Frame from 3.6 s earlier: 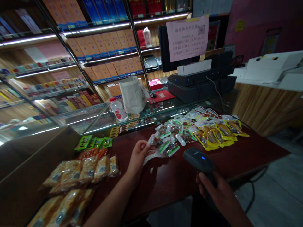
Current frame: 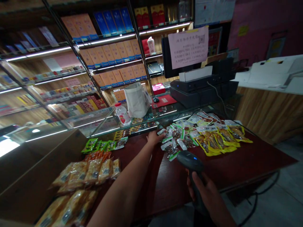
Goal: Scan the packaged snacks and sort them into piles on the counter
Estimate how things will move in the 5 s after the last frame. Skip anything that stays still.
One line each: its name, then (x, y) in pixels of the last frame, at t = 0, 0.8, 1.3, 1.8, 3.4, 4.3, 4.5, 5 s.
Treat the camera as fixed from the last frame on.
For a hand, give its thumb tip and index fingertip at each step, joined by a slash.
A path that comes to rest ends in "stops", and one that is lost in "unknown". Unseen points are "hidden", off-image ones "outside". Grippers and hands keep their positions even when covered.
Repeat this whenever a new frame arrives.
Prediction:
dark handheld barcode scanner: (191, 164) (183, 131) (169, 138) (170, 141) (172, 138) (176, 132) stops
clear snack packet with green and white ends: (166, 132) (149, 137) (141, 134) (147, 134) (120, 141) (124, 140) stops
left hand: (165, 134)/(159, 132) (149, 140)/(146, 143) (145, 142)/(143, 144) (149, 143)/(146, 147) (120, 143)/(119, 141) (164, 141)/(158, 141) (163, 140)/(157, 139) (157, 139)/(154, 135)
right hand: (192, 171)/(189, 183) (182, 132)/(179, 137) (169, 142)/(172, 150) (170, 146)/(172, 153) (172, 142)/(175, 149) (175, 135)/(175, 141) (175, 135)/(175, 141) (173, 137)/(175, 138)

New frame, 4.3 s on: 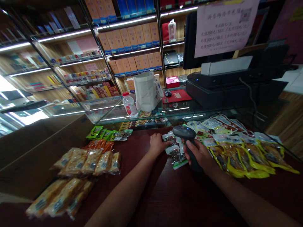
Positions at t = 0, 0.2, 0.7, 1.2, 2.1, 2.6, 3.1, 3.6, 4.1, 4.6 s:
dark handheld barcode scanner: (187, 137) (187, 136) (188, 135) (186, 137) (181, 143) (182, 143) (182, 141) (182, 141) (183, 141) (191, 134)
clear snack packet with green and white ends: (169, 138) (168, 137) (161, 139) (170, 149) (154, 134) (153, 134) (130, 131) (122, 135) stops
left hand: (170, 142)/(163, 140) (169, 141)/(163, 137) (162, 141)/(160, 135) (170, 152)/(168, 149) (153, 138)/(150, 140) (152, 137)/(150, 140) (131, 137)/(128, 133) (116, 131)/(118, 131) (121, 135)/(121, 131) (162, 134)/(161, 132)
right hand: (185, 141)/(184, 148) (185, 140)/(184, 146) (182, 143)/(184, 142) (180, 149)/(183, 146) (180, 150)/(182, 159) (180, 150)/(182, 159) (181, 147)/(183, 157) (181, 147)/(182, 155) (181, 146)/(183, 154) (188, 138)/(187, 144)

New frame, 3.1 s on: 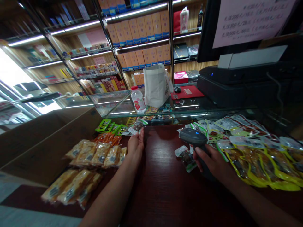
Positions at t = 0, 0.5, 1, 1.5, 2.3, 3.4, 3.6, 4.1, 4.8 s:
dark handheld barcode scanner: (195, 141) (195, 141) (196, 140) (205, 134) (211, 130) (196, 138) stops
clear snack packet with green and white ends: (138, 126) (130, 129) stops
clear snack packet with green and white ends: hidden hidden hidden (186, 132) (190, 133) (168, 131) (167, 131) (167, 131) (145, 132)
left hand: (138, 132)/(136, 128) (123, 125)/(125, 125) (129, 129)/(128, 126) (171, 131)/(169, 128) (184, 131)/(178, 134) (165, 135)/(163, 136) (164, 135)/(162, 135) (163, 136)/(162, 138) (144, 138)/(145, 132)
right hand: (194, 147)/(195, 157) (193, 147)/(194, 155) (194, 146)/(195, 154) (203, 138)/(200, 144) (206, 133)/(204, 138) (196, 145)/(196, 152) (196, 147)/(195, 156) (195, 148)/(194, 156) (195, 144)/(193, 149)

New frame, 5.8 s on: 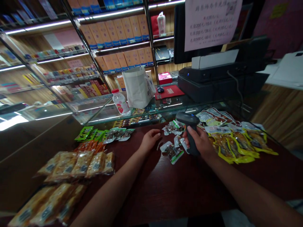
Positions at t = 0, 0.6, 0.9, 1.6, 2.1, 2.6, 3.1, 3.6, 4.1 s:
dark handheld barcode scanner: (189, 124) (190, 123) (185, 125) (184, 127) (177, 134) (177, 134) (178, 134) (179, 133) (185, 127)
clear snack packet with green and white ends: (169, 129) (167, 128) (169, 140) (165, 136) (151, 129) (150, 129) (127, 132) (125, 134) (125, 134)
left hand: (160, 134)/(160, 131) (167, 134)/(164, 127) (171, 145)/(167, 139) (160, 140)/(158, 141) (147, 133)/(146, 134) (147, 134)/(146, 135) (129, 137)/(127, 137) (124, 137)/(123, 135) (151, 140)/(149, 139)
right hand: (186, 126)/(185, 132) (185, 126)/(185, 131) (178, 134)/(182, 132) (177, 137)/(181, 137) (177, 140)/(178, 148) (177, 141)/(178, 148) (177, 139)/(177, 144) (178, 137)/(179, 145) (183, 131)/(182, 137)

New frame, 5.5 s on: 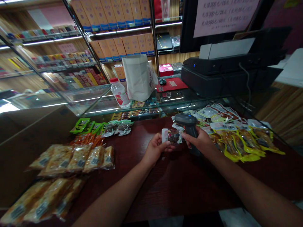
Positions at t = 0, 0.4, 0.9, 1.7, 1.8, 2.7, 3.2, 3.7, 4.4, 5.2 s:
dark handheld barcode scanner: (188, 124) (187, 124) (190, 123) (182, 130) (182, 130) (183, 128) (188, 125) (200, 118) (199, 118) (187, 126)
clear snack packet with green and white ends: (172, 136) (175, 137) (158, 128) (155, 127) (155, 127) (122, 129) (127, 134) stops
clear snack packet with green and white ends: hidden hidden hidden hidden hidden hidden hidden (180, 122) (175, 122) (173, 145)
left hand: (172, 142)/(166, 140) (173, 141)/(171, 140) (159, 131)/(157, 131) (155, 131)/(155, 130) (155, 131)/(154, 131) (122, 130)/(123, 125) (133, 133)/(133, 130) (178, 126)/(173, 123) (171, 125)/(168, 125) (170, 149)/(170, 139)
right hand: (181, 133)/(185, 133) (181, 136)/(184, 131) (185, 129)/(186, 132) (181, 137)/(183, 144) (181, 137)/(184, 144) (182, 134)/(182, 141) (187, 128)/(184, 133) (199, 118)/(195, 124) (196, 119)/(194, 124) (180, 139)/(182, 134)

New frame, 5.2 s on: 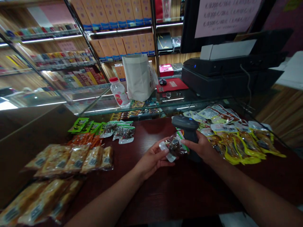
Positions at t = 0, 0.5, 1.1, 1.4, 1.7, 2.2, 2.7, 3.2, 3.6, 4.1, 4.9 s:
dark handheld barcode scanner: (187, 127) (185, 129) (180, 134) (180, 134) (181, 133) (181, 132) (184, 130) (204, 117) (203, 116) (203, 117) (189, 125)
clear snack packet with green and white ends: (173, 146) (155, 131) (152, 129) (152, 128) (146, 126) (121, 128) (124, 132) (127, 134) stops
clear snack packet with green and white ends: (186, 138) (186, 138) (186, 138) (186, 138) (186, 138) (186, 138) (186, 138) (186, 138) (188, 139) (182, 136) (174, 140)
left hand: (170, 151)/(170, 140) (155, 137)/(153, 136) (151, 134)/(148, 136) (150, 134)/(149, 136) (146, 133)/(142, 135) (122, 133)/(122, 127) (121, 134)/(122, 129) (166, 140)/(164, 137) (192, 147)/(187, 135) (173, 134)/(169, 136) (172, 146)/(169, 143)
right hand: (180, 140)/(182, 135) (182, 136)/(182, 142) (180, 141)/(181, 150) (180, 141)/(182, 150) (180, 140)/(181, 147) (180, 138)/(180, 142) (183, 134)/(181, 141) (204, 118)/(197, 124) (203, 117)/(198, 124) (198, 119)/(196, 126) (182, 137)/(185, 134)

